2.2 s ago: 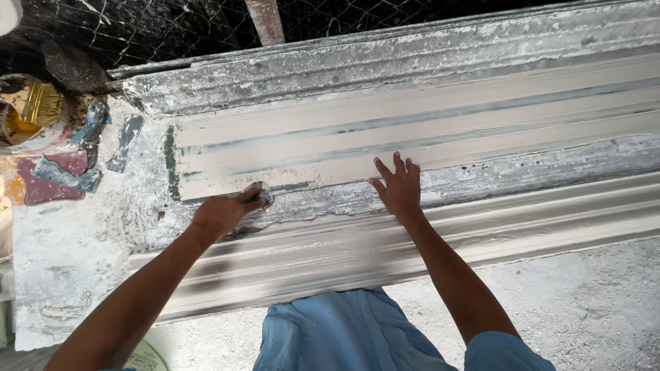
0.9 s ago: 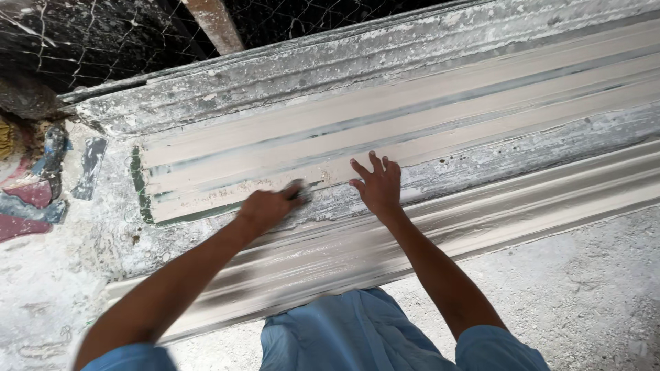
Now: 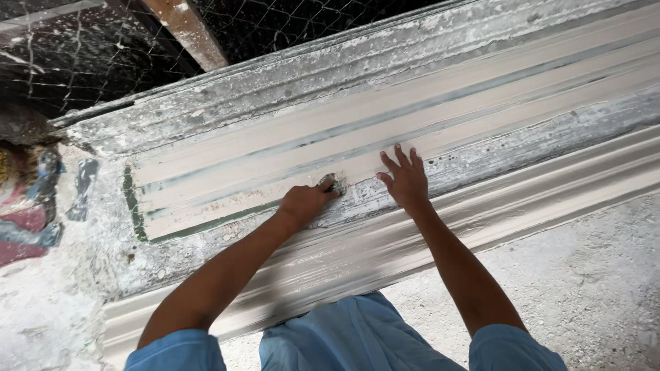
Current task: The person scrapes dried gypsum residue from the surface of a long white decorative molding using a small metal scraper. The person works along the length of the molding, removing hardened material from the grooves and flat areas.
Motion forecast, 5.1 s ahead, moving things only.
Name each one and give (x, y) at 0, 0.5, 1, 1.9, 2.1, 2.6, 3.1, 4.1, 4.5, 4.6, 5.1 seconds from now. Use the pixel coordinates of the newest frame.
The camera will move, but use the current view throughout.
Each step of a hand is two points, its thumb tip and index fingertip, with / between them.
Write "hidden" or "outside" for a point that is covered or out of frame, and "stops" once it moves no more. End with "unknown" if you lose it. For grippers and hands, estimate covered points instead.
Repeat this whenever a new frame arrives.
small metal scraper: (329, 187) (317, 186) (310, 195) (274, 209) (239, 227) (240, 224) (232, 225) (334, 183) (353, 178) (357, 174) (353, 169)
left hand: (301, 204)/(326, 196) (297, 202)/(322, 195) (305, 206)/(330, 200) (249, 227)/(283, 214) (209, 249)/(249, 232) (214, 248)/(246, 230) (210, 246)/(245, 228) (312, 201)/(337, 192) (332, 193)/(353, 185) (339, 190)/(360, 184) (342, 184)/(357, 180)
right hand: (376, 174)/(382, 152) (376, 176)/(382, 154) (376, 178)/(383, 155) (392, 166)/(384, 151) (391, 169)/(382, 154) (387, 173)/(374, 157) (391, 174)/(381, 159) (385, 177)/(386, 158) stops

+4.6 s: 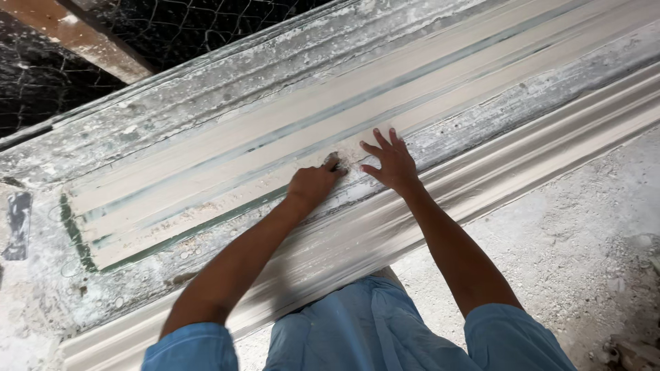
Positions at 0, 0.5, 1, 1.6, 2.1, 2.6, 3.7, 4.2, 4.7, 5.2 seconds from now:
small metal scraper: (333, 165) (328, 160) (313, 175) (305, 180) (316, 178) (323, 171) (325, 169) (331, 167) (364, 155) (387, 138)
left hand: (317, 184)/(338, 175) (319, 177)/(334, 171) (300, 191)/(323, 183) (293, 198)/(317, 187) (304, 197)/(326, 184) (320, 184)/(334, 174) (307, 183)/(338, 172) (321, 178)/(352, 164) (355, 165)/(379, 157) (371, 155)/(392, 146)
right hand: (360, 169)/(363, 143) (362, 166)/(366, 135) (382, 166)/(382, 134) (379, 166)/(384, 134) (379, 165)/(385, 132) (376, 166)/(384, 132) (437, 141)/(443, 106) (450, 136)/(450, 106) (448, 138)/(445, 111) (448, 136)/(443, 110)

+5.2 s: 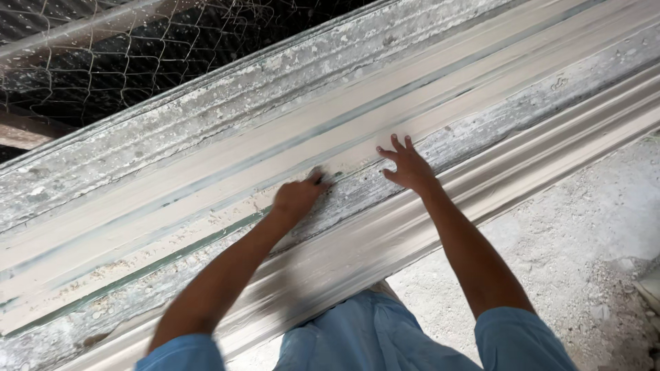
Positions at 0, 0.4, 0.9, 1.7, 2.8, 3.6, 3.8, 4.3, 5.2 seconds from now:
small metal scraper: (319, 179) (298, 201) (307, 197) (376, 158) (387, 163) (259, 249) (301, 219) (400, 165) (400, 162)
left hand: (302, 196)/(324, 186) (284, 217)/(309, 207) (296, 210)/(320, 199) (353, 177)/(375, 164) (362, 179)/(393, 169) (273, 245)/(268, 243) (308, 221)/(308, 215) (393, 181)/(391, 177) (390, 177)/(407, 171)
right hand: (383, 174)/(378, 149) (378, 174)/(379, 147) (384, 170)/(380, 145) (418, 157)/(408, 129) (448, 143)/(445, 116) (456, 141)/(451, 115) stops

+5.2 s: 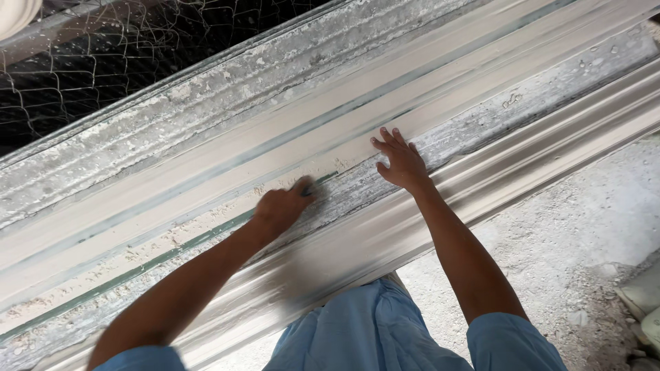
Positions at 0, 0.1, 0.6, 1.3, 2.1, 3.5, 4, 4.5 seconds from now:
small metal scraper: (305, 190) (296, 196) (294, 190) (324, 174) (322, 183) (376, 169) (361, 157) (367, 158)
left hand: (290, 206)/(314, 199) (281, 208)/(308, 201) (283, 194)/(310, 192) (307, 188)/(330, 179) (304, 198)/(330, 185) (368, 185)/(377, 168) (339, 176)/(360, 168) (355, 173)/(373, 166)
right hand: (379, 166)/(373, 142) (379, 165)/(373, 140) (380, 166)/(373, 140) (379, 167)/(372, 139) (424, 154)/(427, 120) (436, 149)/(434, 119) (452, 135)/(456, 103) (454, 136)/(457, 104)

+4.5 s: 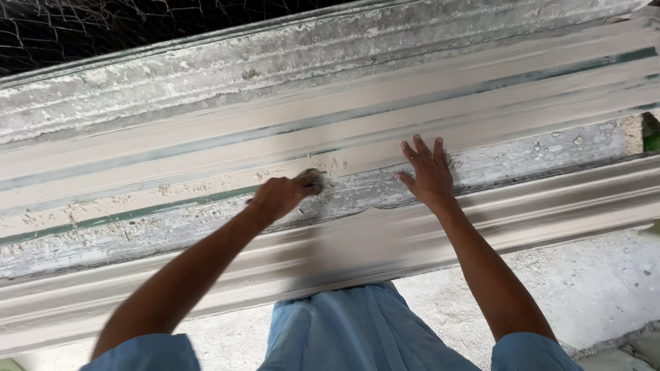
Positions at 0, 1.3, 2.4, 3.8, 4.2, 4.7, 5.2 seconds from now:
small metal scraper: (308, 182) (278, 208) (356, 170) (351, 178) (405, 163) (391, 166) (398, 167)
left hand: (292, 195)/(313, 191) (286, 215)/(288, 207) (331, 184)/(355, 179) (339, 186)/(371, 180) (383, 176)/(408, 171) (381, 174)/(402, 171) (396, 171)/(417, 165)
right hand: (397, 176)/(405, 144) (399, 177)/(405, 142) (417, 172)/(422, 140) (474, 168)/(486, 131) stops

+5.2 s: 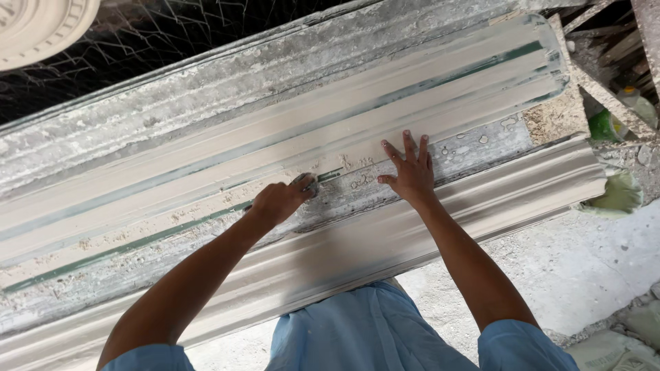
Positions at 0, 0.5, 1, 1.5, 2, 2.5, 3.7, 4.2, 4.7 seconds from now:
small metal scraper: (305, 185) (318, 180) (309, 185) (267, 213) (332, 185) (347, 181) (332, 182) (343, 178) (377, 165)
left hand: (304, 190)/(325, 182) (309, 190)/(334, 184) (301, 196)/(326, 187) (274, 218)/(276, 211) (326, 194)/(329, 188) (344, 191)/(346, 185) (334, 189)/(358, 181) (336, 189)/(353, 181) (351, 182)/(373, 178)
right hand: (378, 181)/(384, 143) (379, 181)/(386, 142) (379, 181)/(384, 142) (378, 180)/(385, 141) (380, 182)/(389, 142) (419, 174)/(431, 140) (435, 167)/(451, 127) stops

